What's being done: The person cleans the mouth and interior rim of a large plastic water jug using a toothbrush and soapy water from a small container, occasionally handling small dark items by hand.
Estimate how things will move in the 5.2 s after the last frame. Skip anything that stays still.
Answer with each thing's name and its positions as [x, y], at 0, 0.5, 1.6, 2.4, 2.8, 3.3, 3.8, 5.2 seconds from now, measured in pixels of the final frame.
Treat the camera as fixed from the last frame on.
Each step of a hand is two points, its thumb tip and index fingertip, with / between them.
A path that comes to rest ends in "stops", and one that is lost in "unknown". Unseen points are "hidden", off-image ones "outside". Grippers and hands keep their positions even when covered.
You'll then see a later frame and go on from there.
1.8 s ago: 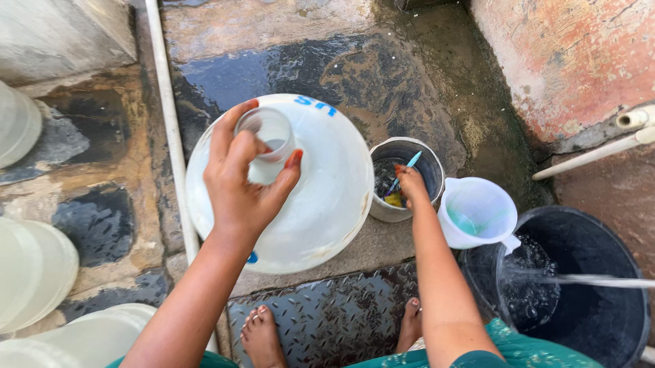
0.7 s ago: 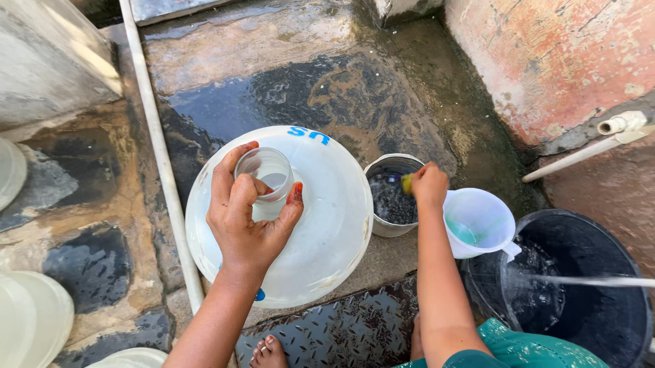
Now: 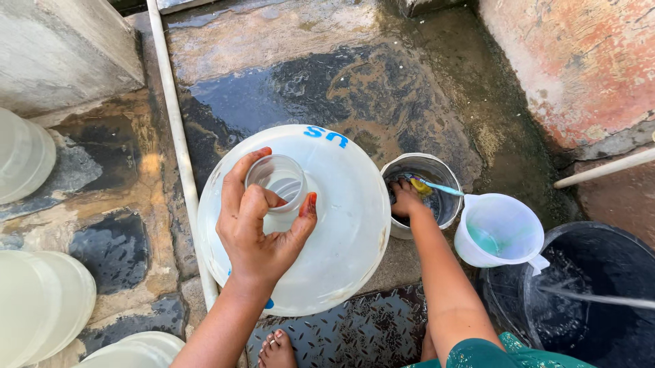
large translucent water jug with blue US lettering: [294, 220] [291, 222] [290, 274] [290, 273] [293, 273] [320, 293] [338, 298] [304, 256]
handful of small dark gravel: hidden hidden [434, 186] [430, 191] [439, 187] [462, 150] [484, 172] hidden
left hand: [310, 197]/[277, 207] [306, 195]/[276, 195] [324, 231]/[287, 190] [328, 234]/[292, 189] [328, 235]/[293, 187] [389, 253]/[355, 192] [448, 261]/[421, 198] [312, 259]/[305, 201]
right hand: [384, 206]/[392, 179] [387, 231]/[387, 213] [450, 173]/[444, 167] [445, 169]/[433, 172] [456, 173]/[453, 167] [495, 131]/[499, 115] [545, 129]/[508, 129] [393, 196]/[402, 193]

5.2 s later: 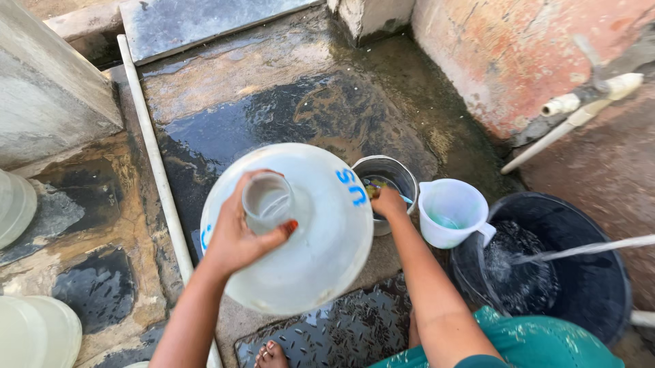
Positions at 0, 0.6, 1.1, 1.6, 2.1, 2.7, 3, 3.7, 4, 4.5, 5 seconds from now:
large translucent water jug with blue US lettering: [288, 228] [284, 217] [296, 223] [281, 221] [282, 231] [277, 242] [277, 251] [286, 258] [283, 266] [313, 256] [314, 249]
handful of small dark gravel: hidden hidden hidden [373, 185] [384, 180] [392, 188] [393, 187] [394, 193] [392, 186] [410, 146] [414, 159]
left hand: [294, 230]/[283, 183] [303, 217]/[258, 160] [309, 225]/[266, 182] [279, 224]/[270, 175] [285, 227]/[271, 180] [285, 231]/[268, 181] [287, 234]/[268, 185] [298, 244]/[280, 190] [305, 234]/[281, 190] [373, 215]/[349, 172] [410, 203]/[382, 161]
right hand: [367, 197]/[375, 194] [354, 217]/[353, 225] [356, 192]/[353, 195] [380, 169]/[373, 167] [390, 163]/[387, 166] [394, 173]/[393, 169] [402, 173]/[395, 169] [400, 175]/[393, 174] [402, 171]/[396, 164] [431, 119]/[421, 110] [432, 134]/[414, 125]

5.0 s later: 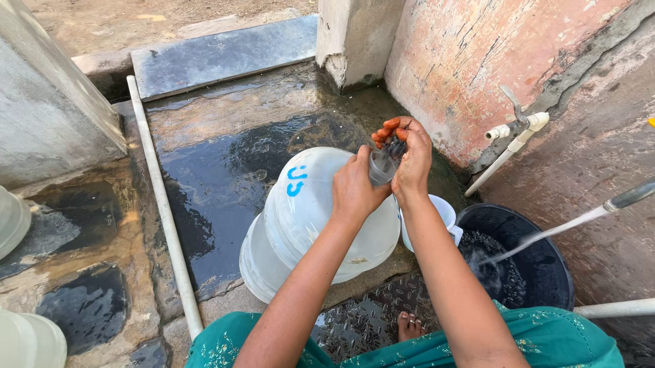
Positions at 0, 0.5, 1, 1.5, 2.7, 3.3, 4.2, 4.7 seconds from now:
large translucent water jug with blue US lettering: [319, 222] [325, 219] [290, 204] [284, 217] [292, 221] [289, 212] stops
purple and teal toothbrush: hidden hidden hidden hidden [319, 178] [306, 166] [295, 166] [308, 172]
yellow valve lever: hidden hidden hidden hidden hidden hidden [643, 135] outside
left hand: [392, 183]/[371, 153] [386, 186]/[368, 152] [318, 186]/[297, 160] [311, 184]/[286, 163] [333, 218]/[318, 177] [314, 182]/[314, 167] [313, 173]/[316, 170] [316, 183]/[322, 175]
right hand: [404, 131]/[393, 124] [433, 127]/[427, 118] [368, 219]/[368, 210] [383, 206]/[381, 203] [323, 178]/[321, 177] [312, 160]/[313, 158] [580, 153]/outside [511, 140]/[567, 89]

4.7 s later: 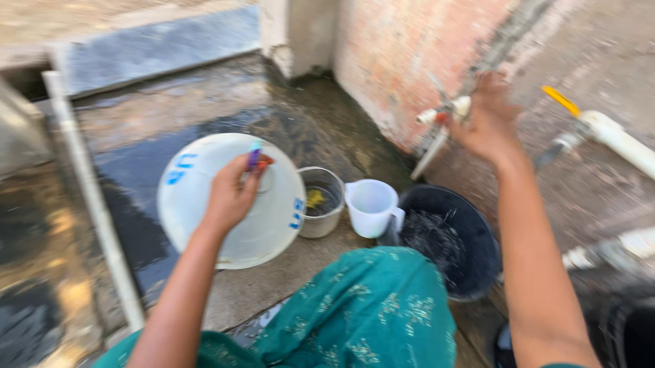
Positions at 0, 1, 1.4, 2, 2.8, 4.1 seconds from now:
purple and teal toothbrush: [253, 159] [245, 166] [249, 155] [264, 152] [237, 187] [251, 174]
left hand: [259, 169]/[266, 161] [258, 173]/[261, 164] [263, 175]/[265, 169] [265, 196]/[250, 165] [262, 208]/[251, 159] [258, 215]/[244, 166]
right hand: [438, 121]/[481, 75] [250, 142]/[247, 145] [246, 140]/[253, 143] [282, 125]/[277, 128] [241, 174]/[236, 167] [254, 152]/[251, 153]

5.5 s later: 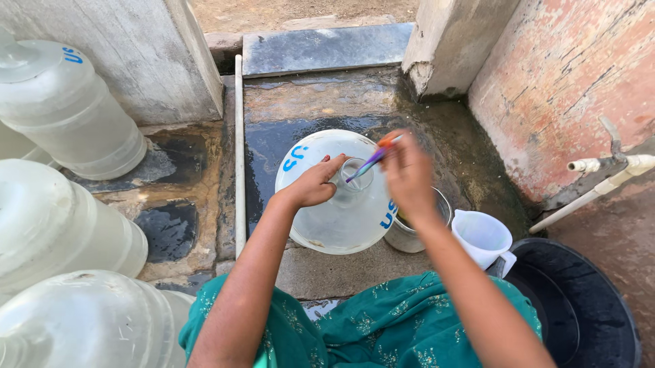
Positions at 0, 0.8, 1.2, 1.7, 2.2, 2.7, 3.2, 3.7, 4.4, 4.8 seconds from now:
purple and teal toothbrush: [370, 162] [375, 159] [363, 171] [359, 173] [358, 176] [356, 176] [373, 171] [387, 167] [366, 175] [377, 172]
left hand: [328, 188]/[346, 155] [331, 193]/[343, 158] [334, 196]/[348, 158] [339, 199]/[348, 158] [364, 204]/[351, 154] [353, 207]/[352, 161] [352, 205]/[355, 168] [338, 198]/[357, 168] stops
right hand: [386, 141]/[381, 144] [391, 146]/[380, 150] [365, 153]/[361, 159] [360, 158]/[357, 163] [360, 165]/[356, 162] [361, 164]/[358, 167] [388, 160]/[378, 159] [398, 151]/[390, 158] [372, 165]/[367, 166] [386, 156]/[381, 163]

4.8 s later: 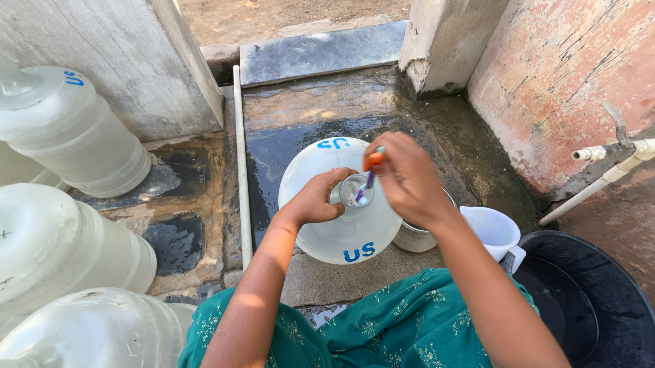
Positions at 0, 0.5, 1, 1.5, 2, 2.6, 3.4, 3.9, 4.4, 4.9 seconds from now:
purple and teal toothbrush: [369, 179] [366, 182] [360, 187] [358, 185] [357, 190] [361, 185] [361, 183] [367, 168] [364, 184] [363, 184]
left hand: [337, 208]/[356, 175] [339, 208]/[357, 175] [338, 208]/[356, 175] [337, 210]/[355, 173] [340, 211]/[359, 178] [342, 209]/[361, 174] [345, 213]/[365, 181] [370, 197]/[349, 156] [353, 217]/[360, 172] [335, 207]/[357, 171]
right hand: [377, 162]/[374, 169] [370, 172]/[367, 173] [362, 177]/[356, 174] [361, 181]/[354, 176] [362, 185]/[354, 177] [365, 162]/[363, 171] [368, 164]/[367, 173] [383, 150]/[371, 161] [370, 167]/[366, 172] [381, 175]/[368, 169]

